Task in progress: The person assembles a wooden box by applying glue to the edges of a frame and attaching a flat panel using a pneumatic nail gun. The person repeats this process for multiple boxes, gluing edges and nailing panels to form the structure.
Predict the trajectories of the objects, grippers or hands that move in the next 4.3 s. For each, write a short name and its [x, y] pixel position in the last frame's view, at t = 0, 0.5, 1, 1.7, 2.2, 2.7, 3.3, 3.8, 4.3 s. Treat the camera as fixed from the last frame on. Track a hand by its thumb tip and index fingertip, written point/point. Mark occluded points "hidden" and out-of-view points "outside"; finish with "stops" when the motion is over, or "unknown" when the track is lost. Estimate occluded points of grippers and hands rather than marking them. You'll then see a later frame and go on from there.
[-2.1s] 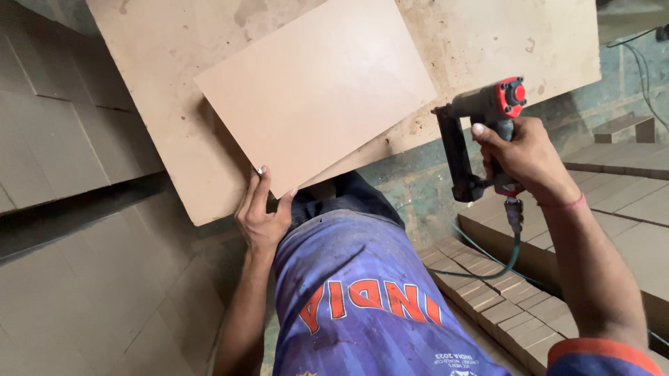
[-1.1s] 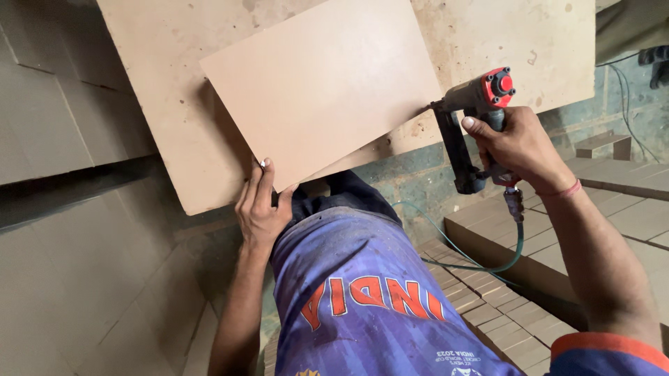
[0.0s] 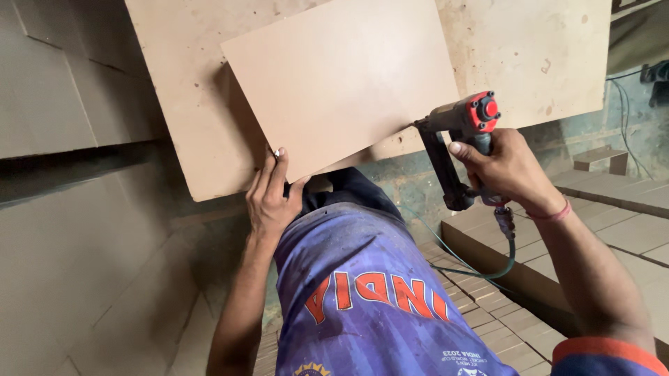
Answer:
red and black pneumatic nail gun: [463, 135] [454, 139] [401, 154] [358, 167] [347, 168] [328, 174] [348, 180] [403, 182] [477, 175]
wooden box with flat panel top: [341, 77] [337, 80] [327, 77] [315, 72] [314, 71] [316, 69] [324, 74] [348, 81] [366, 67]
left hand: [304, 176]/[281, 148] [302, 176]/[278, 148] [295, 173]/[273, 147] [288, 175]/[269, 147] [284, 175]/[273, 145] [276, 192]/[276, 144] [261, 136]/[248, 104] [274, 118]/[250, 88] [355, 161]/[354, 147]
right hand: [453, 145]/[474, 166] [440, 151]/[466, 175] [390, 170]/[419, 189] [348, 186]/[381, 200] [340, 188]/[377, 206] [321, 195]/[359, 203] [340, 199]/[374, 209] [393, 192]/[425, 210] [463, 179]/[473, 203]

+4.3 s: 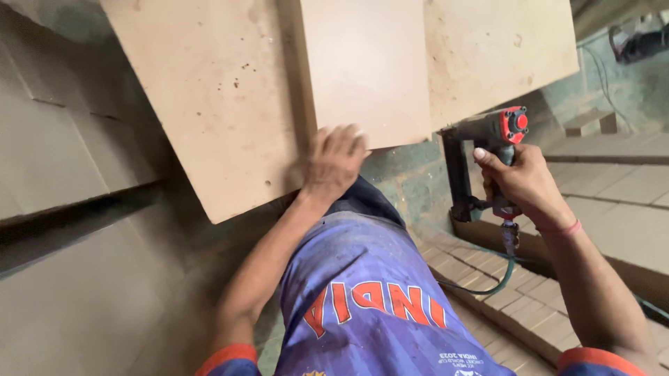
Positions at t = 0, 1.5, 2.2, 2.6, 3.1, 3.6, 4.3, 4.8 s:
red and black pneumatic nail gun: [488, 146] [470, 138] [459, 140] [458, 139] [425, 140] [415, 139] [388, 135] [481, 131]
wooden box with flat panel top: [366, 61] [371, 57] [378, 58] [377, 58] stops
left hand: [367, 153]/[364, 138] [388, 133]/[393, 122] [351, 135]/[356, 125] [345, 137]/[349, 127] [328, 137]/[332, 127] [326, 135]/[333, 127] [311, 149]/[334, 127] [329, 131]/[333, 127]
right hand: [475, 152]/[488, 174] [457, 143]/[469, 163] [446, 149]/[461, 170] [443, 148]/[461, 172] [415, 153]/[431, 171] [405, 153]/[422, 171] [381, 151]/[405, 172] [467, 138]/[481, 158]

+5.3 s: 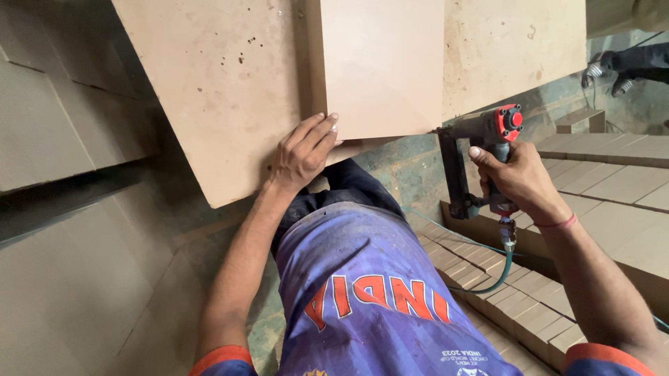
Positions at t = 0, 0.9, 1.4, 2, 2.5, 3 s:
red and black pneumatic nail gun: [485, 142] [433, 178] [453, 99] [467, 100] [460, 94] [458, 95]
wooden box with flat panel top: [380, 56] [334, 77] [310, 88] [288, 94] stops
right hand: [471, 150]/[484, 172] [423, 185]/[437, 204] [436, 115]/[446, 117] [460, 104]/[472, 129] [448, 103]/[473, 134] [445, 104]/[470, 133]

